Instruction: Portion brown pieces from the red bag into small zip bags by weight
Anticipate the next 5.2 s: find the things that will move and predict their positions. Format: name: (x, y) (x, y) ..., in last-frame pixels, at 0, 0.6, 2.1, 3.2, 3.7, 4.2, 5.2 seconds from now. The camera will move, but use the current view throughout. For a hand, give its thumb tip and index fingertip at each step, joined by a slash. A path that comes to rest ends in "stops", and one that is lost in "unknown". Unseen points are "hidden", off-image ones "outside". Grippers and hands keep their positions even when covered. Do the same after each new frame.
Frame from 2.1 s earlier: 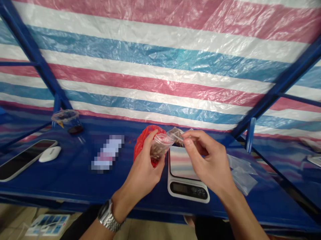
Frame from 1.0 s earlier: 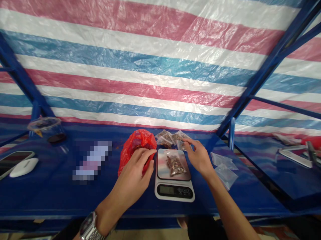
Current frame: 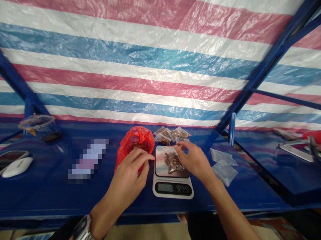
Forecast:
small clear zip bag of brown pieces: (174, 162) (169, 159) (138, 155) (172, 158) (172, 158) (171, 155) (163, 154)
left hand: (147, 160)/(155, 161) (161, 182)/(170, 188) (165, 195)/(170, 202) unknown
right hand: (176, 146)/(176, 147) (168, 156)/(173, 145) (150, 155)/(137, 146) (193, 141)/(188, 140) (187, 144)/(181, 144) (166, 158)/(165, 145) (168, 143)/(166, 147)

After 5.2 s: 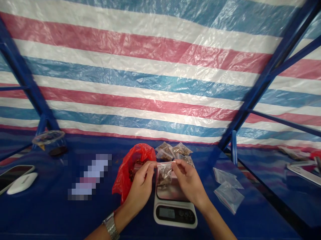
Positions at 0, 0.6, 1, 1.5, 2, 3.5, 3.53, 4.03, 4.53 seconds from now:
small clear zip bag of brown pieces: (165, 174) (163, 176) (166, 176) (168, 180) (195, 155) hidden hidden hidden hidden
small clear zip bag: (229, 197) (229, 197) (229, 197) (229, 197) (229, 197) (229, 197) (229, 197) (225, 190) (172, 192)
left hand: (154, 164)/(160, 164) (161, 170)/(162, 168) (165, 170)/(167, 171) (165, 172)/(166, 178) (149, 172)/(157, 171) (135, 184)/(151, 176) (138, 186)/(153, 179) (173, 199)/(186, 203) (168, 193)/(169, 175)
right hand: (170, 163)/(168, 166) (167, 167)/(165, 169) (169, 169)/(167, 173) (168, 170)/(166, 176) (193, 151)/(193, 152) (221, 183)/(219, 181) (220, 185)/(218, 182) (223, 191)/(211, 178) (169, 181)/(166, 170)

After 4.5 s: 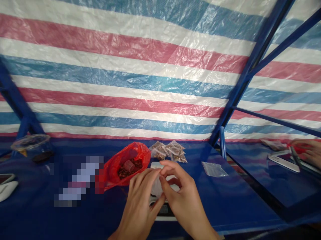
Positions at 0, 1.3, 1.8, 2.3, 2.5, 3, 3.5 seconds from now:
small clear zip bag: (160, 184) (105, 169) (106, 170) (104, 174) (111, 177) (114, 175) (108, 164)
small clear scoop cup: (129, 165) (128, 164) (128, 167) (133, 159) (129, 164) (128, 162) (121, 156)
left hand: (160, 188)/(160, 171) (123, 171)/(118, 165) (120, 171)/(117, 159) (117, 173)/(118, 158) (123, 172)/(127, 158) (136, 168)/(133, 155) (132, 161)/(126, 148)
right hand: (160, 176)/(157, 166) (139, 168)/(124, 163) (133, 171)/(129, 148) (135, 163)/(140, 144) (133, 168)/(132, 146) (140, 164)/(122, 151) (135, 155)/(113, 147)

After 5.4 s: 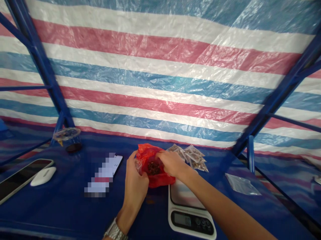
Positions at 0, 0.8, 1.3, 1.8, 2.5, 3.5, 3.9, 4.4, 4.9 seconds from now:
small clear zip bag: (138, 165) (132, 169) (134, 166) (138, 167) (142, 169) (142, 167) (142, 166) (142, 175) (141, 163)
red plastic bag: (153, 166) (156, 169) (157, 169) (157, 169) (159, 168) stops
small clear scoop cup: (159, 162) (158, 164) (159, 165) (155, 168) (154, 161) (161, 163) (161, 163) (160, 165) (161, 156)
left hand: (144, 172)/(138, 151) (140, 168)/(132, 156) (141, 167)/(134, 154) unknown
right hand: (165, 164)/(158, 161) (164, 165)/(156, 161) (167, 169)/(157, 166) (165, 172)/(153, 168) (156, 165)/(151, 158) (167, 165)/(158, 161) (169, 167)/(158, 162) (162, 170)/(157, 165) (164, 161)/(160, 153)

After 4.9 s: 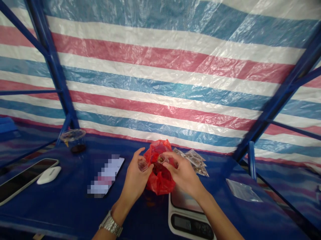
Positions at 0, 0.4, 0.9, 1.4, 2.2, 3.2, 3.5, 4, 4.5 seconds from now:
small clear zip bag: (143, 165) (146, 167) (137, 166) (137, 167) (137, 169) (146, 168) (141, 172) (139, 179) (137, 187)
red plastic bag: (160, 167) (160, 167) (160, 167) (159, 164) (156, 171) stops
small clear scoop cup: (162, 159) (150, 162) (164, 164) (158, 163) hidden (150, 161) (159, 166) (157, 173) (158, 171)
left hand: (152, 163)/(144, 149) (155, 166)/(147, 149) (147, 159)/(137, 147) unknown
right hand: (165, 163)/(161, 156) (156, 165)/(141, 160) (165, 164)/(159, 158) (161, 165)/(156, 162) unknown

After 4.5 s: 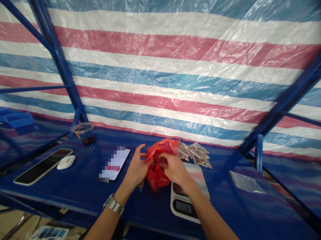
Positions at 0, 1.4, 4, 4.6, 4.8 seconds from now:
small clear zip bag: (142, 175) (138, 160) (189, 170) (135, 158) (136, 153)
red plastic bag: (160, 164) (161, 158) (161, 158) (155, 155) (155, 156)
small clear scoop cup: (161, 161) (166, 156) (166, 158) (163, 159) (160, 159)
left hand: (151, 160)/(145, 145) (151, 155)/(133, 136) (178, 191)/(181, 181) (144, 159)/(139, 152) (145, 153)/(137, 154)
right hand: (162, 165)/(156, 160) (162, 158)/(158, 153) (186, 174)/(185, 158) (163, 157)/(164, 159) (162, 158)/(165, 155)

